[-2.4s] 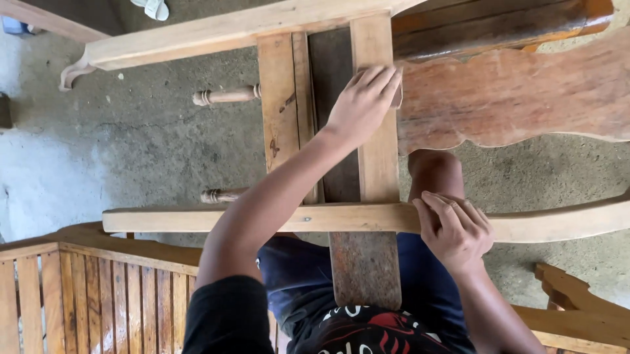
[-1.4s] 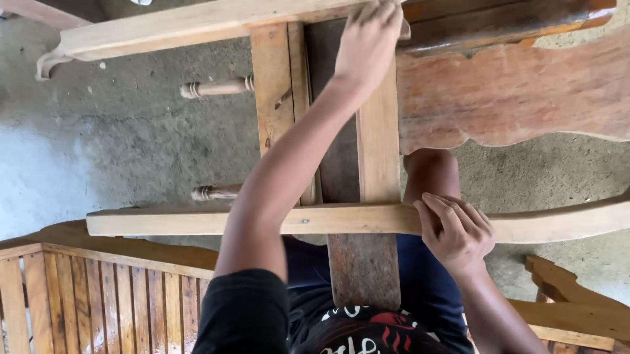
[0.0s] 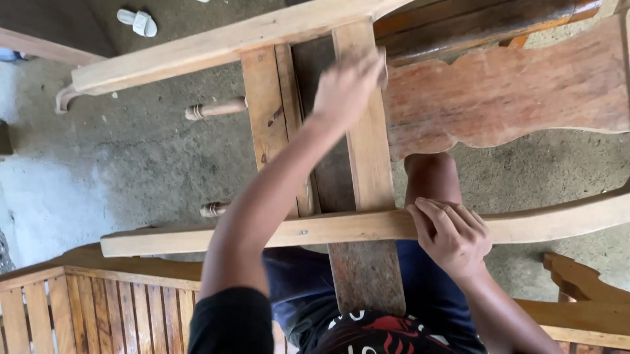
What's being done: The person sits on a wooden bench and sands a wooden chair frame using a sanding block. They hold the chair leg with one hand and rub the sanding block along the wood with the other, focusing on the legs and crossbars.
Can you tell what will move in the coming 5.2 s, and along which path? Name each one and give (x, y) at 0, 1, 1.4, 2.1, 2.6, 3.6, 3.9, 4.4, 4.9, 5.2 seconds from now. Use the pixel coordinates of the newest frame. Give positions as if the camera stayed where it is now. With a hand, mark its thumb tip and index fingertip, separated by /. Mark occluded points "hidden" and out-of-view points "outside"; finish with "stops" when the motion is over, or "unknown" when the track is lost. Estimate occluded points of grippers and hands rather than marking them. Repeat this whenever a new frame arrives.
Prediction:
folded reddish-brown sandpaper block: (379, 67) (375, 84) (356, 40) (362, 87) (352, 47) (393, 159) (370, 81) (367, 112) (354, 85) (361, 100)
left hand: (354, 70)/(377, 43) (355, 83)/(373, 62) (338, 60)/(356, 28) (357, 84)/(368, 69) (346, 53)/(360, 42) (389, 235)/(360, 178) (390, 245)/(352, 176) (388, 242)/(350, 192) (392, 244)/(351, 192) (390, 243)/(353, 196)
right hand: (412, 201)/(418, 205) (410, 202)/(416, 204) (410, 201)/(416, 203) (413, 202)/(417, 201) (410, 202)/(417, 199) (384, 182)/(375, 166) (366, 113)/(353, 95) (371, 128)/(352, 121) (363, 84)/(344, 86) (377, 95)/(350, 97)

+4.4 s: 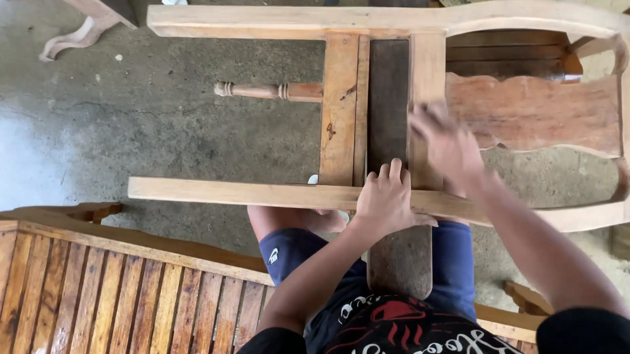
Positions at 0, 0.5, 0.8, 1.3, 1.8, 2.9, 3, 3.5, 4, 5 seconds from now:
folded reddish-brown sandpaper block: (427, 116) (427, 90) (426, 105) (423, 52) (423, 95) (438, 82) (439, 58) (427, 127) (428, 127) (428, 91)
right hand: (427, 131)/(412, 121) (434, 91)/(418, 90) (441, 104)/(418, 101) (430, 71)/(418, 72) (428, 96)/(412, 89) (451, 84)/(435, 79) (447, 87)/(430, 79) (437, 132)/(406, 113) (436, 132)/(409, 117) (445, 112)/(416, 93)

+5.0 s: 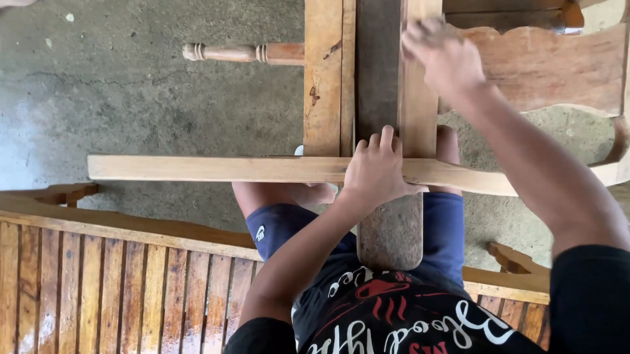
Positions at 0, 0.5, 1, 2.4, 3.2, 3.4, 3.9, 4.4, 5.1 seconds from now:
folded reddish-brown sandpaper block: (421, 37) outside (417, 45) (436, 58) (438, 47) outside (444, 106) (455, 31) (466, 111)
left hand: (426, 191)/(390, 148) (424, 193)/(390, 147) (425, 192)/(391, 148) (420, 190)/(393, 142) (427, 190)/(388, 144) (425, 191)/(388, 148) (419, 186)/(392, 140) (425, 189)/(387, 145) (430, 154)/(405, 129)
right hand: (439, 63)/(408, 41) (435, 9)/(410, 9) (444, 44)/(409, 40) (444, 55)/(427, 44) (436, 50)/(424, 28) (450, 7)/(433, 4) (451, 103)/(426, 88) (472, 59)/(446, 26) (468, 107)/(470, 103)

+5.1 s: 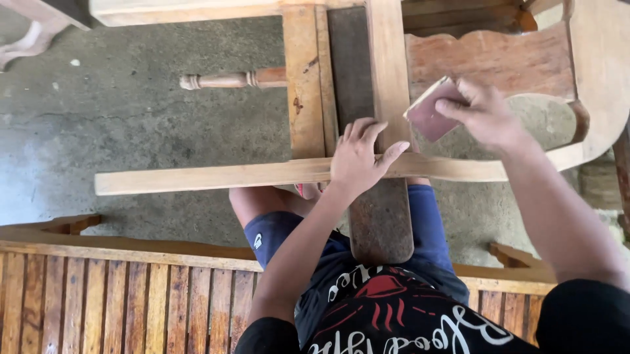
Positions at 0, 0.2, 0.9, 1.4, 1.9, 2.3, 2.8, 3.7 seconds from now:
folded reddish-brown sandpaper block: (434, 109) (412, 122) (407, 95) (407, 94) (404, 117) (404, 122) (408, 104) (407, 143)
left hand: (406, 150)/(384, 131) (392, 132)/(385, 128) (399, 185)/(366, 159) (400, 183)/(367, 158) (399, 183)/(368, 155) (391, 184)/(370, 160) (392, 184)/(370, 160) (402, 179)/(370, 160)
right hand: (435, 106)/(437, 103) (403, 119)/(404, 112) (393, 121)/(406, 99) (394, 115)/(401, 110) (393, 127)/(409, 118) (393, 145)/(405, 128) (389, 140)/(400, 121) (401, 137)/(413, 130)

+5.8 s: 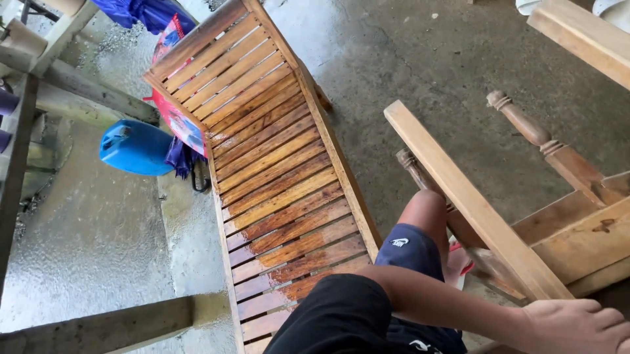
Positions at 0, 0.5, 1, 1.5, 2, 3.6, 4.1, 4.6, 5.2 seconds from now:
left hand: (615, 350)/(615, 341) outside outside outside outside outside/(614, 344) outside/(614, 343) outside/(618, 344) outside/(616, 340)

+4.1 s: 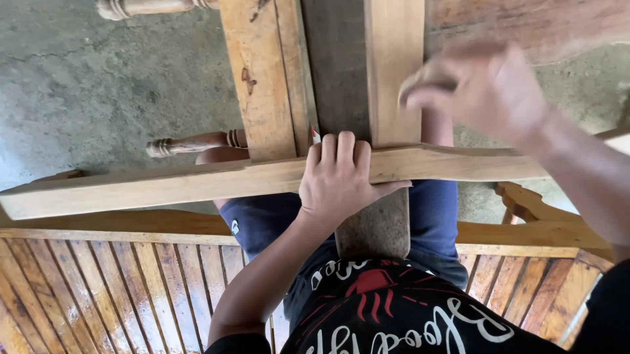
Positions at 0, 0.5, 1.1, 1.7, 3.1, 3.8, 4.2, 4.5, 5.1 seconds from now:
folded reddish-brown sandpaper block: (425, 85) (432, 103) (422, 136) (435, 94) (382, 146) (425, 132) (400, 59) (385, 115) (394, 63)
left hand: (414, 186)/(355, 158) (415, 184)/(357, 155) (413, 182)/(353, 154) (414, 182)/(356, 153) (413, 209)/(359, 204) (409, 198)/(359, 203) (411, 193)/(364, 198) (411, 191)/(365, 197) (405, 188)/(366, 194)
right hand: (402, 111)/(402, 113) (416, 118)/(425, 113) (414, 131)/(432, 139) (411, 106)/(435, 99) (380, 141)/(403, 139) (411, 135)/(427, 137) (377, 99)/(382, 103) (378, 127)/(395, 117) outside/(417, 3)

